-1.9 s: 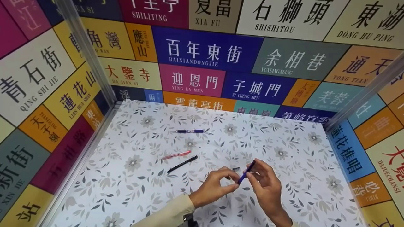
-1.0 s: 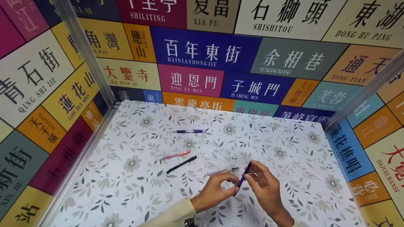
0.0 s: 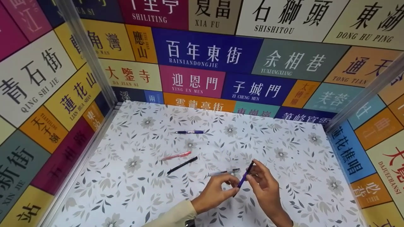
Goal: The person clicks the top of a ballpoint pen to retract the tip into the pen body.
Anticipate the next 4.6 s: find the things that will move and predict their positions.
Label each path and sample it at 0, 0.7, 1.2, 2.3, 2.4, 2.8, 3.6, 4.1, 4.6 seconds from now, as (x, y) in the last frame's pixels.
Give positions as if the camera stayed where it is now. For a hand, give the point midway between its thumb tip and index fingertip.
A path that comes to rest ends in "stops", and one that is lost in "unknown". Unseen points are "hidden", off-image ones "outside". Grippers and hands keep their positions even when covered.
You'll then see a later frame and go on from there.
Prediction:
purple pen with dark tip: (244, 178) (233, 175) (221, 173) (211, 170) (210, 170) (209, 171) (208, 173) stops
left hand: (244, 183) (233, 180) (221, 177) (208, 174) (208, 174) (207, 174) (207, 174) (206, 174) (207, 169)
right hand: (254, 165) (256, 169) (258, 171) (260, 174) (260, 174) (259, 175) stops

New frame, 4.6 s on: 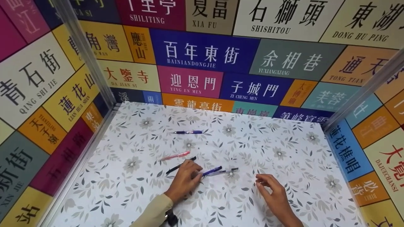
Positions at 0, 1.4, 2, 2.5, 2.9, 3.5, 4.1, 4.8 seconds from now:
left hand: (206, 169) (193, 141) (190, 135) (187, 133) stops
right hand: (259, 177) (261, 176) (263, 177) (268, 177) (272, 179) stops

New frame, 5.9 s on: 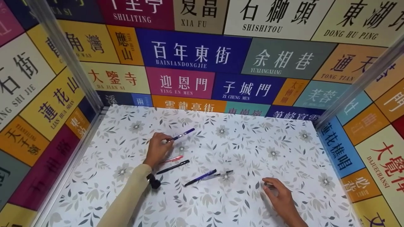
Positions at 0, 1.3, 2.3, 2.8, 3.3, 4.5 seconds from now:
blue pen with white markings: (181, 136) (199, 149) (211, 160) (215, 163) (219, 168) (224, 172)
left hand: (178, 137) (195, 151) (206, 161) (209, 164) (214, 168) (221, 173)
right hand: (266, 179) (261, 177) (255, 176) (253, 173) (249, 171) (248, 164)

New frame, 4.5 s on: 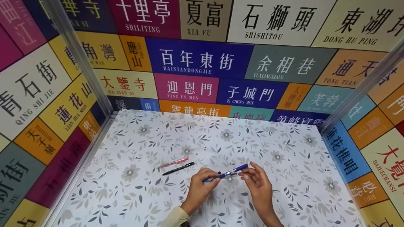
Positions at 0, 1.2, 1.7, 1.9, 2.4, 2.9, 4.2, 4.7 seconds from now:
blue pen with white markings: (227, 173) (232, 177) (233, 178) stops
left hand: (225, 174) (231, 183) (233, 185) (234, 186) (234, 188) stops
right hand: (251, 166) (244, 166) (243, 166) (242, 166) stops

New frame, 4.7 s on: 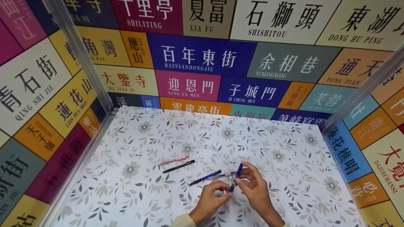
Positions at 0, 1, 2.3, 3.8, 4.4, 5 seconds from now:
blue pen with white markings: (235, 178) (235, 179) (221, 174) (196, 171) (192, 171) (190, 171)
left hand: (237, 188) (234, 188) (218, 182) (193, 177) (188, 175) (187, 174)
right hand: (242, 168) (243, 167) (248, 170) (252, 175) stops

